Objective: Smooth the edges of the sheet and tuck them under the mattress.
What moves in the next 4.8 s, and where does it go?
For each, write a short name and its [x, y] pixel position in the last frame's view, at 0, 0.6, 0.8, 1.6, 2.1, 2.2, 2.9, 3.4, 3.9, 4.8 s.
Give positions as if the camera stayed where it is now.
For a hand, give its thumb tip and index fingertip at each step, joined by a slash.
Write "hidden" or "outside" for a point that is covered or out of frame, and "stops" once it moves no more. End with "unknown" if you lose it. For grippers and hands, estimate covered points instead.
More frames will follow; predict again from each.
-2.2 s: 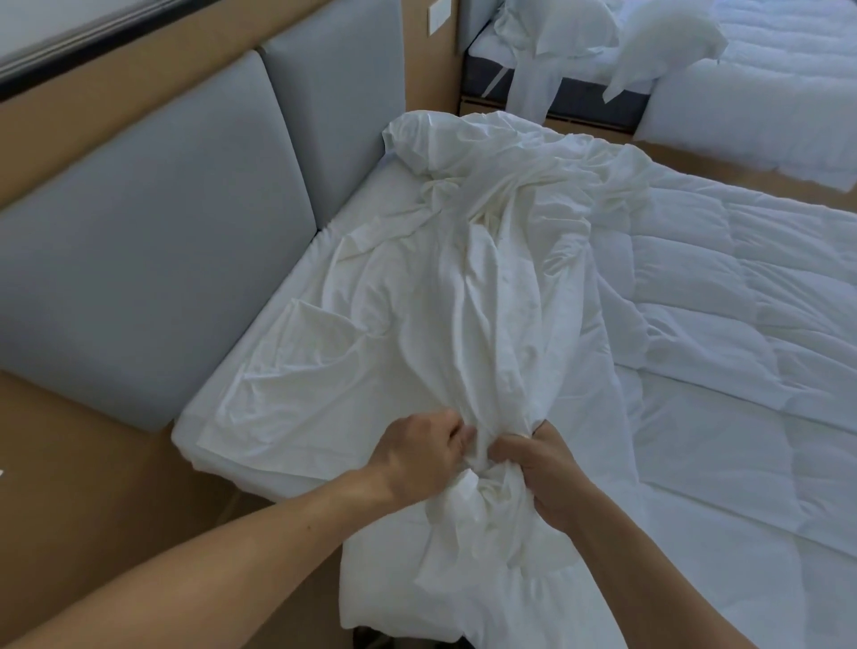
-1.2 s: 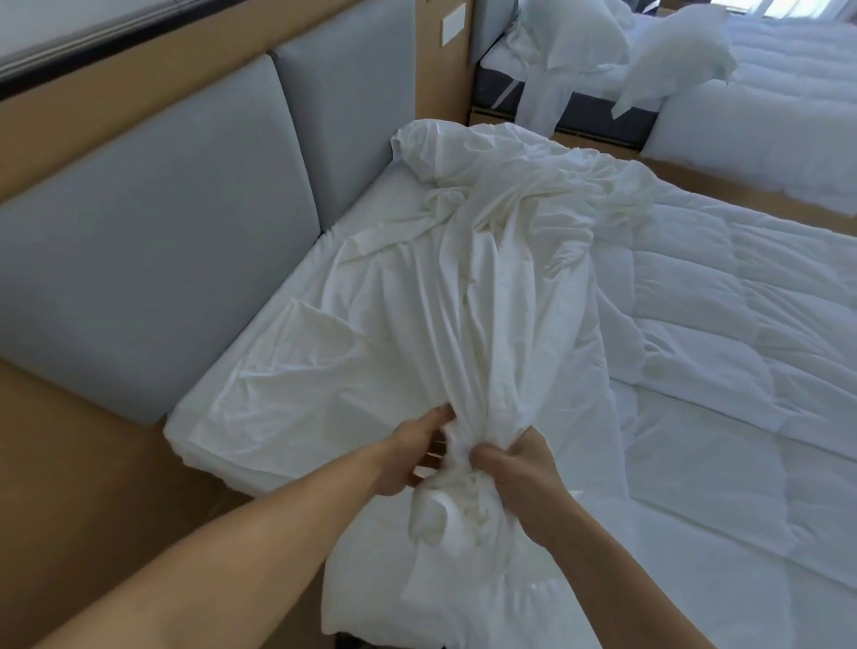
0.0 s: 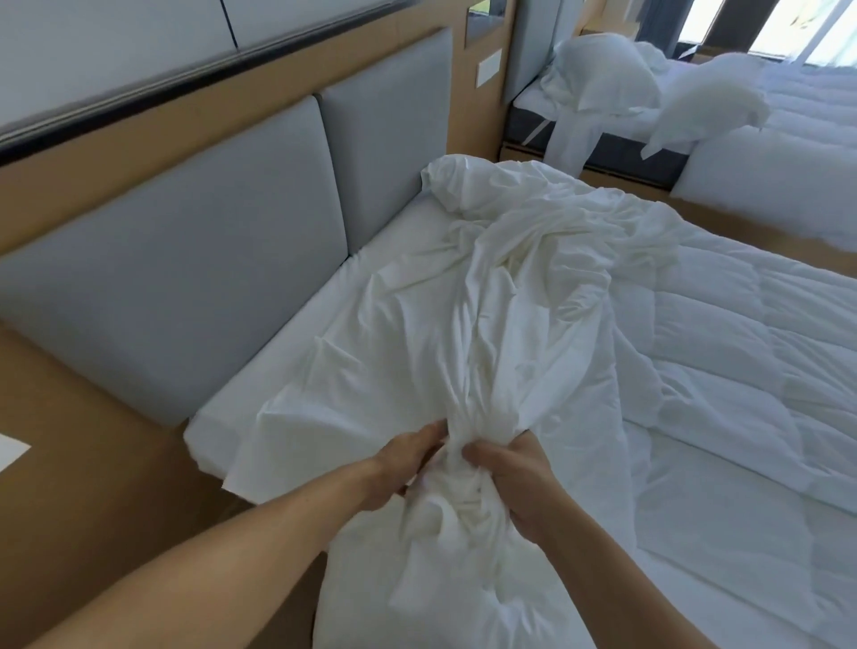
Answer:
white sheet (duvet cover): [493, 335] [460, 318] [437, 314] [414, 310] [411, 305] [414, 307] [434, 314] [429, 314] [436, 315] [429, 312]
left hand: [452, 417]/[462, 447] [430, 405]/[421, 427] [429, 397]/[415, 416] [395, 410]/[381, 428] [381, 426]/[371, 443] [364, 384]/[360, 398] [379, 371]/[357, 397] [357, 364]/[329, 385] [387, 386]/[384, 414] [391, 428]/[396, 430]
right hand: [471, 462]/[456, 443] [452, 446]/[524, 405] [417, 427]/[483, 386] [405, 416]/[378, 423] [372, 407]/[365, 413] [369, 409]/[361, 401] [405, 429]/[408, 404] [398, 424]/[394, 397] [396, 439]/[384, 407] [375, 390]/[371, 406]

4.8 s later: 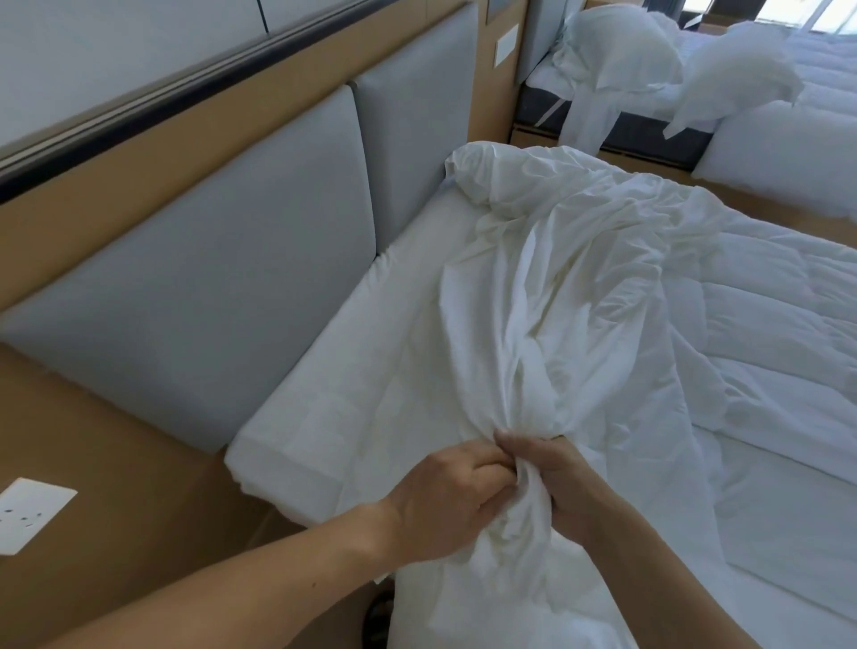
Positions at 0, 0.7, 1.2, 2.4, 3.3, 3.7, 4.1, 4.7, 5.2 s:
white sheet (duvet cover): [542, 341] [527, 338] [534, 339] [541, 338] [533, 336] [541, 335] [559, 347] [532, 345] [548, 341]
left hand: [514, 479]/[513, 478] [472, 442]/[479, 458] [503, 444]/[502, 455] [514, 445]/[520, 438] [491, 447]/[492, 451] [525, 403]/[526, 413] [531, 442]/[540, 457] [471, 459]/[476, 469] [510, 378]/[518, 376]
right hand: [490, 435]/[479, 449] [505, 489]/[478, 456] [488, 414]/[464, 431] [521, 448]/[484, 450] [499, 459]/[481, 447] [497, 451]/[490, 429] [520, 460]/[497, 452] [506, 458]/[492, 449] [506, 460]/[491, 435]

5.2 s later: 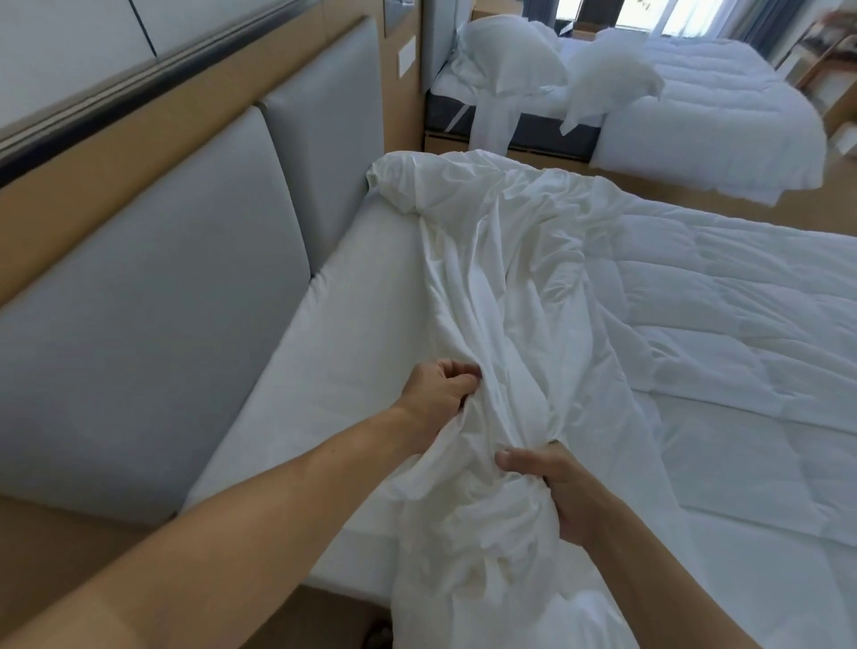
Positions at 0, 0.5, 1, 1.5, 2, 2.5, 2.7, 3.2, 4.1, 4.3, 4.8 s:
white sheet (duvet cover): [506, 341] [515, 341] [532, 347] [535, 344] [536, 343] [546, 336] [558, 337] [545, 339] [533, 358] [537, 361] [548, 357]
left hand: [475, 383]/[483, 379] [493, 427]/[485, 442] [502, 385]/[494, 396] [497, 374]/[504, 385] [442, 338]/[446, 349] [548, 435]/[534, 386] [569, 441]/[567, 436] [509, 436]/[500, 451] [511, 480]/[493, 492] [491, 427]/[466, 386] [529, 399]/[527, 404]
right hand: [491, 466]/[468, 443] [525, 436]/[499, 431] [548, 470]/[515, 450] [545, 445]/[524, 424] [552, 443]/[531, 435] [564, 444]/[578, 412] [567, 442]/[580, 415] [550, 427]/[539, 424] [565, 422]/[576, 452] [574, 409]/[563, 418] [549, 466]/[530, 439]

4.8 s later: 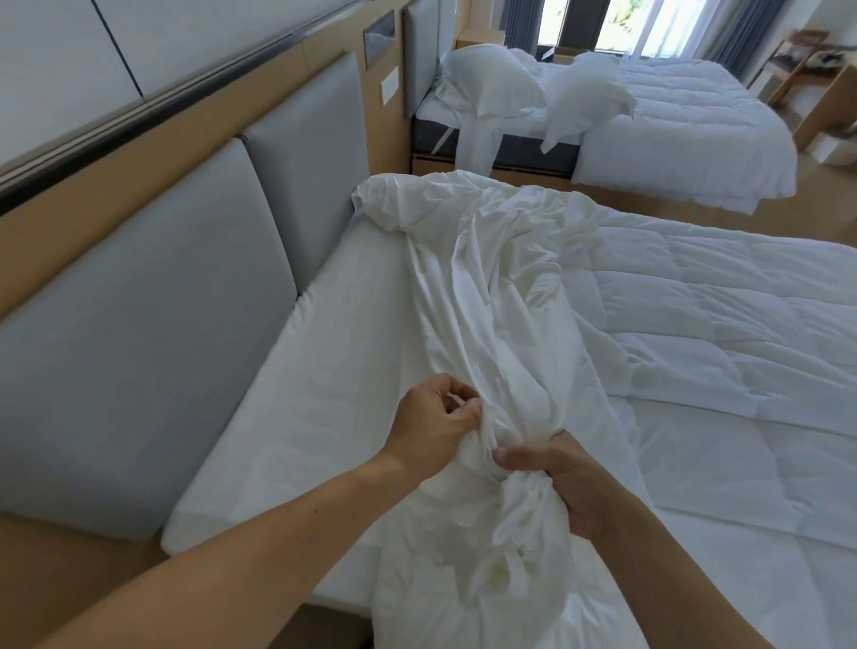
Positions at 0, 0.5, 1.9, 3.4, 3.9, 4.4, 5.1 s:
white sheet (duvet cover): [493, 359] [501, 357] [507, 348] [531, 364] [557, 390] [497, 381] [440, 321]
white quilted duvet: [716, 422] [716, 422] [716, 422] [716, 422] [829, 489] [794, 535] [574, 367]
left hand: [478, 399]/[477, 404] [480, 409]/[476, 412] [521, 430]/[548, 465] [524, 489]/[522, 481] [561, 538]/[555, 518] [472, 522]/[476, 493] [346, 452]/[364, 437]
right hand: [490, 458]/[477, 436] [505, 450]/[482, 436] [506, 444]/[544, 434] [616, 576]/[642, 566] outside [607, 504]/[645, 471] [395, 448]/[407, 441]

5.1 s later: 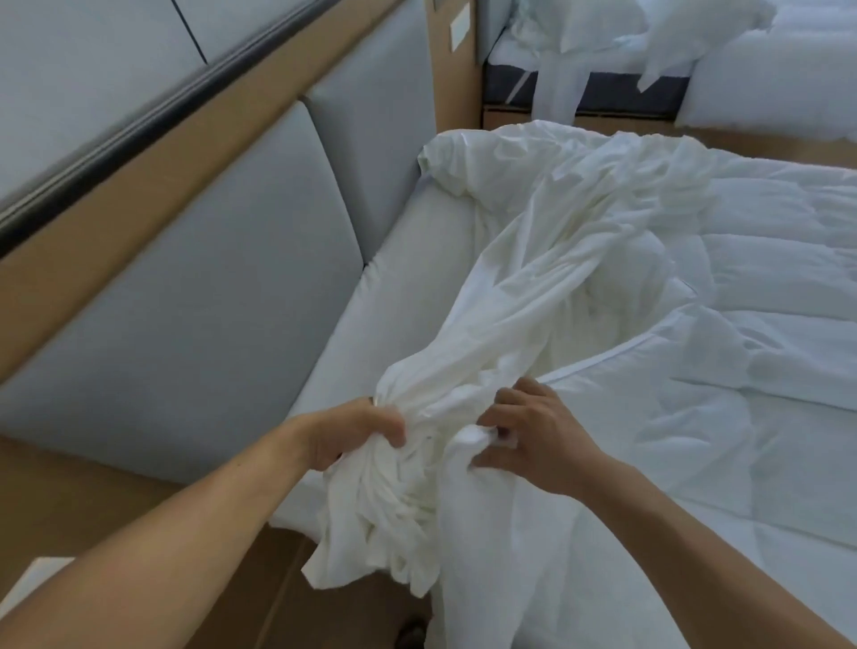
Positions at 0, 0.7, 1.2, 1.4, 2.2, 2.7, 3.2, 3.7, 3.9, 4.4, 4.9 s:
white sheet (duvet cover): [516, 301] [507, 295] [513, 299] [519, 302] [516, 314] [515, 316] [514, 330] [514, 348] [516, 343] [529, 314] [509, 329]
white quilted duvet: [723, 388] [688, 348] [707, 370] [730, 375] [753, 391] [760, 389] [793, 420] [793, 426] [799, 413] [827, 366] [747, 388]
left hand: [408, 446]/[428, 426] [427, 435]/[441, 420] [412, 390]/[446, 443] [409, 419]/[390, 427] [457, 462]/[473, 467] [470, 441]/[485, 449] [440, 415]/[468, 425] [394, 370]/[419, 371] [412, 346]/[424, 348] [360, 216]/[354, 214] [360, 294]/[372, 298]
right hand: [461, 447]/[475, 437] [434, 437]/[442, 435] [459, 431]/[462, 447] [488, 435]/[493, 442] [450, 422]/[463, 414] [467, 434]/[477, 427] [511, 426]/[507, 419] [583, 442]/[579, 437] [587, 455]/[580, 466] [667, 503]/[684, 540] [561, 494]/[541, 489]

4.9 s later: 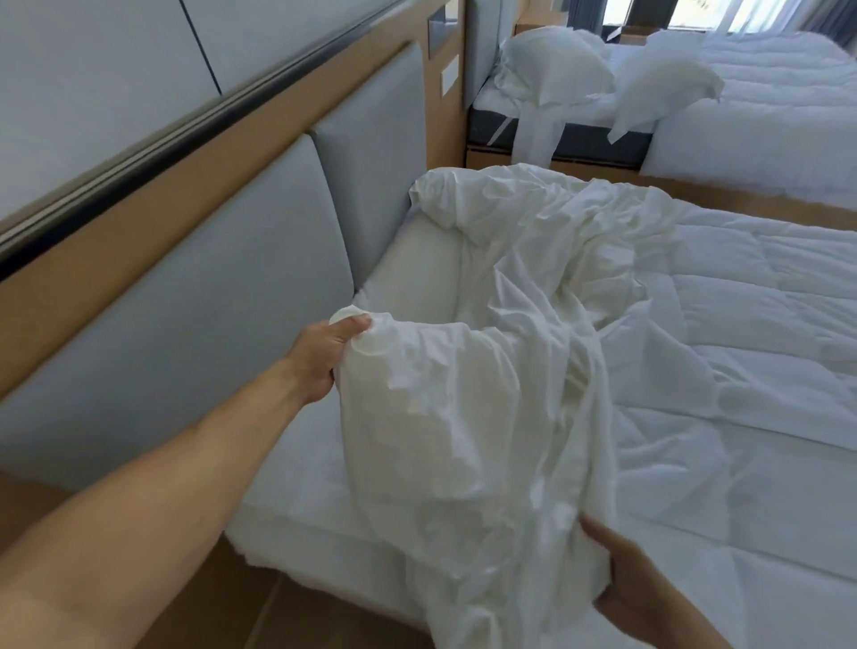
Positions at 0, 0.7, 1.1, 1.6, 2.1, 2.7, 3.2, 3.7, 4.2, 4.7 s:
white sheet (duvet cover): [516, 361] [515, 364] [520, 363] [526, 370] [515, 368] [503, 367] [507, 377] [520, 350] [550, 329] [515, 354]
white quilted duvet: [743, 422] [750, 436] [752, 430] [754, 433] [707, 420] [671, 399] [669, 407] [662, 356] [775, 378] [681, 388]
left hand: [372, 323]/[382, 327] [368, 289]/[372, 292] [370, 273]/[370, 282] [379, 310]/[380, 307] [359, 373]/[354, 336] [366, 423]/[375, 415] [350, 474]/[365, 457] [327, 416]/[339, 413] [274, 448]/[281, 458] [303, 430]/[321, 417]
right hand: [566, 524]/[545, 519] [479, 460]/[520, 415] [503, 482]/[528, 511] [531, 560]/[540, 546] [426, 513]/[460, 522] [419, 449]/[406, 437] [411, 444]/[427, 392] [535, 384]/[583, 381] [715, 306]/[725, 318] [495, 396]/[554, 367]

